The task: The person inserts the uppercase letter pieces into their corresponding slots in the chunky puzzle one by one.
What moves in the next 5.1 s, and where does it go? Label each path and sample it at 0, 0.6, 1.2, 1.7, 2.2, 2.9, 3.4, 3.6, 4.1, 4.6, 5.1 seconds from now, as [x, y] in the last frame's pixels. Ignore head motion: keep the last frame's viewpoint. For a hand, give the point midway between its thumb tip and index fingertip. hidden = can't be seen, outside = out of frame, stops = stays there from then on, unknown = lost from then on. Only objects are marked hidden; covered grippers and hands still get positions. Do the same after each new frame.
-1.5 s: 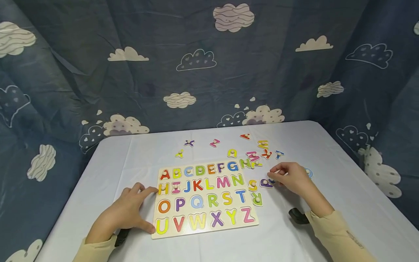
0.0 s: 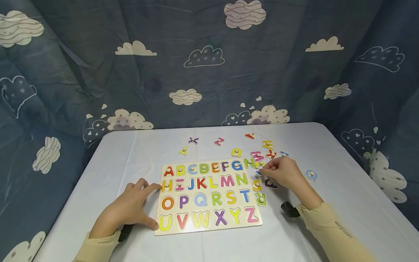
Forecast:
blue letter J piece: [259, 173] [228, 177] [197, 185] [191, 186] stops
right hand: [267, 172] [237, 175] [206, 182] [198, 184] [198, 185] [216, 173] [272, 154] [277, 156] [279, 160] [279, 162] [276, 164]

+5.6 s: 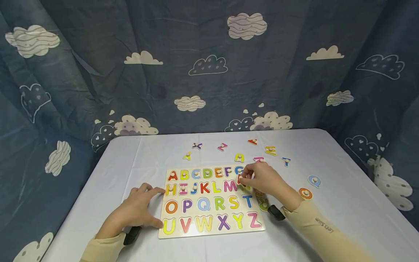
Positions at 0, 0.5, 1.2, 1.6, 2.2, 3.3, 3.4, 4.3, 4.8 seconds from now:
red letter K piece: [240, 178] [210, 184] [204, 187] stops
yellow-green letter L piece: [264, 170] [264, 170] [264, 170] [264, 170] [264, 170] [264, 170] [264, 170] [261, 170] [241, 175]
right hand: [247, 180] [218, 184] [209, 186] [210, 187] [223, 174] [270, 162] [271, 165] [266, 168] [247, 173]

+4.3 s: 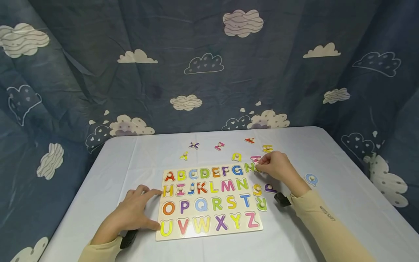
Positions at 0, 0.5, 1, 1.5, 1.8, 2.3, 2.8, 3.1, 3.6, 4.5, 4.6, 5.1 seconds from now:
yellow-green letter L piece: [258, 169] [238, 175] [216, 185] stops
pink letter M piece: [256, 159] [256, 159] [256, 159] [256, 159] [256, 159] [256, 159] [256, 159] [257, 160] [259, 158] [241, 175] [238, 178] [225, 184]
right hand: [263, 168] [244, 173] [222, 184] [218, 187] [224, 180] [263, 159] [265, 161] [264, 161] [267, 160] [249, 175] [246, 177] [234, 184]

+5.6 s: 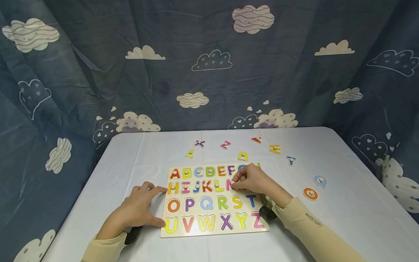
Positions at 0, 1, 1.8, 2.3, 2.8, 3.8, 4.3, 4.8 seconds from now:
green letter N piece: [258, 166] [255, 167] [261, 169] [260, 169] [255, 174] [246, 182] stops
left hand: [174, 206] [173, 207] [173, 207] [174, 207] [173, 207] [174, 206] [174, 206] [170, 197]
right hand: [239, 183] [261, 165] [267, 167] [266, 168] [263, 173] [254, 182] [253, 184] [287, 176]

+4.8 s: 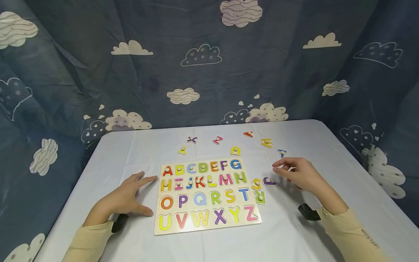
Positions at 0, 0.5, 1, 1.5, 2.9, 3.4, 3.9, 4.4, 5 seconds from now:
orange letter O piece: [301, 185] [301, 185] [300, 184] [296, 183] [207, 187] [174, 199] [165, 203] stops
right hand: [278, 169] [307, 181] [308, 185] [303, 184] [215, 187] [181, 198] [172, 203] [181, 199] [242, 178]

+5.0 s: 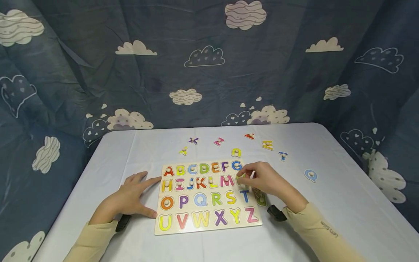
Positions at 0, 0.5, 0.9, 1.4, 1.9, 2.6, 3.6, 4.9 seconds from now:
purple letter P piece: [268, 183] [268, 183] [268, 183] [269, 183] [272, 181] [238, 186] [183, 201] [183, 202]
right hand: [243, 179] [271, 183] [272, 184] [274, 184] [278, 181] [244, 185] [190, 200] [300, 171]

